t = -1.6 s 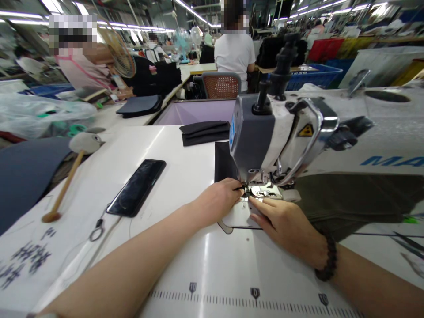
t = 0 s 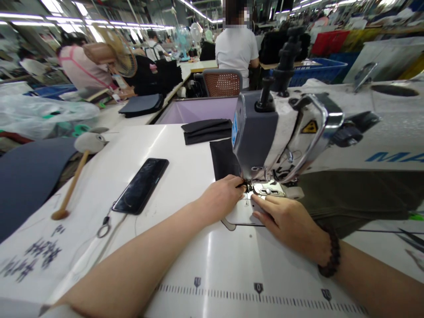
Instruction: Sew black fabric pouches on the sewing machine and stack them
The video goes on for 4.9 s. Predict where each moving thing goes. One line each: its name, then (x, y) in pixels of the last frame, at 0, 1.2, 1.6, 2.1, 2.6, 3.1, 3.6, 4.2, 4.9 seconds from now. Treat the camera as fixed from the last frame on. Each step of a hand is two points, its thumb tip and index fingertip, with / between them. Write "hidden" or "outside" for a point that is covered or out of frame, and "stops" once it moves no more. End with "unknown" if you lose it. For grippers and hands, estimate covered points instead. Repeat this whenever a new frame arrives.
black fabric pouch: (224, 160) (207, 206) (211, 197) (210, 187) (210, 180) (213, 169) (210, 145) stops
black fabric pouch with olive lining: (354, 194) (354, 194) (354, 194) (354, 194) (354, 194) (354, 194) (357, 193) (348, 198) outside
left hand: (245, 194)/(244, 194) (240, 230)/(239, 236) (239, 225)/(240, 230) (238, 210)/(242, 207) (242, 196)/(244, 193) (229, 188)/(233, 179) (229, 187)/(234, 182) (233, 190)/(236, 189) outside/(315, 313)
right hand: (257, 210)/(251, 200) (261, 235)/(256, 229) (260, 227)/(255, 220) (256, 216)/(251, 202) (256, 217)/(251, 202) (260, 218)/(252, 203) (315, 203)/(316, 206) (334, 200)/(332, 211) outside

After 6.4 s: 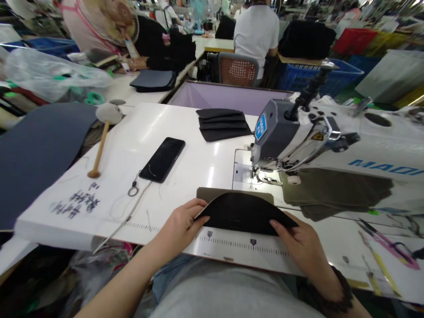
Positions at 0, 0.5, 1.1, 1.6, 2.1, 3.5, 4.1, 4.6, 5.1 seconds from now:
black fabric pouch with olive lining: (240, 212) (236, 208) (234, 209) (231, 207) (231, 206) (233, 203) (234, 205) (236, 210) (236, 211)
left hand: (207, 215)/(211, 220) (202, 215)/(209, 200) (200, 213)/(206, 200) (202, 211)/(207, 199) (202, 210)/(207, 200) (204, 206)/(206, 199) (205, 203)/(206, 199) (214, 208)/(222, 202) (241, 224)/(235, 198)
right hand: (272, 220)/(269, 217) (267, 221)/(260, 212) (262, 223)/(258, 210) unknown

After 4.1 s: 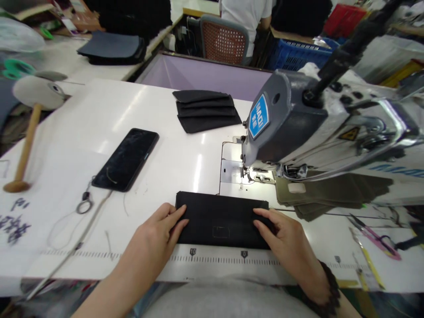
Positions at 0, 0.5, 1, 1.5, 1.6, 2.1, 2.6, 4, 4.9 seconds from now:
black fabric pouch with olive lining: (221, 220) (223, 222) (224, 219) (221, 218) (222, 218) (233, 176) (233, 172) (232, 167) (232, 166)
left hand: (185, 217)/(188, 208) (197, 222)/(207, 212) (231, 234)/(223, 204) (195, 225)/(192, 198) (198, 227)/(209, 210) (235, 185)/(235, 177) (241, 191)/(235, 174) (240, 188)/(240, 182) (240, 187)/(239, 183)
right hand: (258, 220)/(253, 211) (258, 220)/(246, 208) (230, 240)/(228, 212) (229, 242)/(230, 210) (233, 243)/(236, 210) (253, 212)/(244, 207) (256, 175)/(258, 177) (261, 189)/(258, 191) (261, 195)/(260, 198)

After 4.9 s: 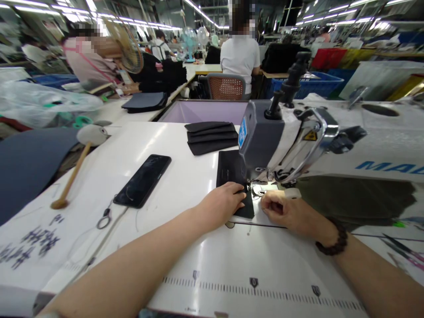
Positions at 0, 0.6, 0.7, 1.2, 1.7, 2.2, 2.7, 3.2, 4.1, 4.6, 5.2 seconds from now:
black fabric pouch with olive lining: (235, 182) (235, 182) (234, 182) (235, 182) (236, 182) (236, 182) (236, 181) (236, 179) (235, 184) (233, 173) (231, 164)
left hand: (245, 202)/(244, 199) (244, 203)/(245, 199) (245, 202)/(245, 200) (245, 203)/(245, 200) (245, 203)/(246, 198) (245, 202)/(247, 198) (245, 202)/(246, 199) (245, 201)/(245, 198) (245, 216)/(243, 218) (245, 205)/(246, 205) (244, 194)/(245, 194)
right hand: (267, 210)/(266, 213) (265, 208)/(264, 211) (266, 209)/(264, 211) (265, 208)/(265, 212) (264, 208)/(264, 211) (265, 208)/(262, 211) (264, 208)/(262, 211) (262, 206)/(261, 208) (259, 226)/(253, 218) (256, 212)/(250, 203) (256, 211)/(249, 202)

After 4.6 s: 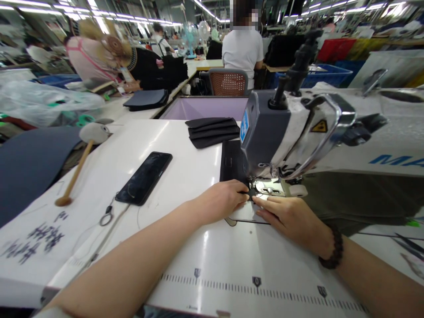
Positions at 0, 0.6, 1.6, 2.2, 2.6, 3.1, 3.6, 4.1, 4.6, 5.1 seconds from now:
black fabric pouch with olive lining: (235, 170) (233, 160) (209, 209) (210, 205) (212, 193) (212, 178) (212, 176) (205, 232) (222, 225) (238, 194)
left hand: (247, 202)/(248, 203) (247, 191)/(248, 191) (251, 233)/(249, 229) (243, 228)/(243, 233) (241, 217)/(244, 219) (242, 199)/(247, 193) (244, 194)/(247, 188) (209, 254)/(242, 231) (199, 223)/(209, 203) (250, 216)/(248, 196)
right hand: (259, 210)/(252, 201) (258, 209)/(252, 199) (263, 221)/(261, 221) (262, 231)/(259, 228) (259, 219)/(256, 214) (257, 208)/(252, 196) (259, 209)/(252, 198) (261, 210)/(253, 201) (261, 211)/(253, 201) (263, 215)/(255, 209)

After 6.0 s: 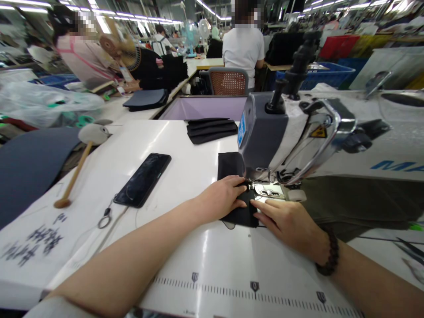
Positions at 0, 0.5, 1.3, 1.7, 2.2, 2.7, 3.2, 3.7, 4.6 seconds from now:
black fabric pouch with olive lining: (236, 187) (237, 186) (237, 184) (236, 184) (236, 182) (234, 169) (231, 162) (215, 171) (210, 202)
left hand: (246, 203)/(247, 188) (246, 201)/(247, 188) (246, 198)/(247, 187) (248, 220)/(249, 220) (248, 218)/(240, 222) (245, 205)/(246, 206) (244, 199)/(247, 197) (250, 211)/(246, 206) (244, 227)/(240, 233)
right hand: (258, 213)/(252, 205) (258, 209)/(250, 202) (258, 208)/(251, 199) (260, 225)/(255, 219) (259, 226)/(255, 220) (255, 213)/(251, 204) (255, 210)/(251, 199) (257, 210)/(252, 203) (259, 228)/(260, 228)

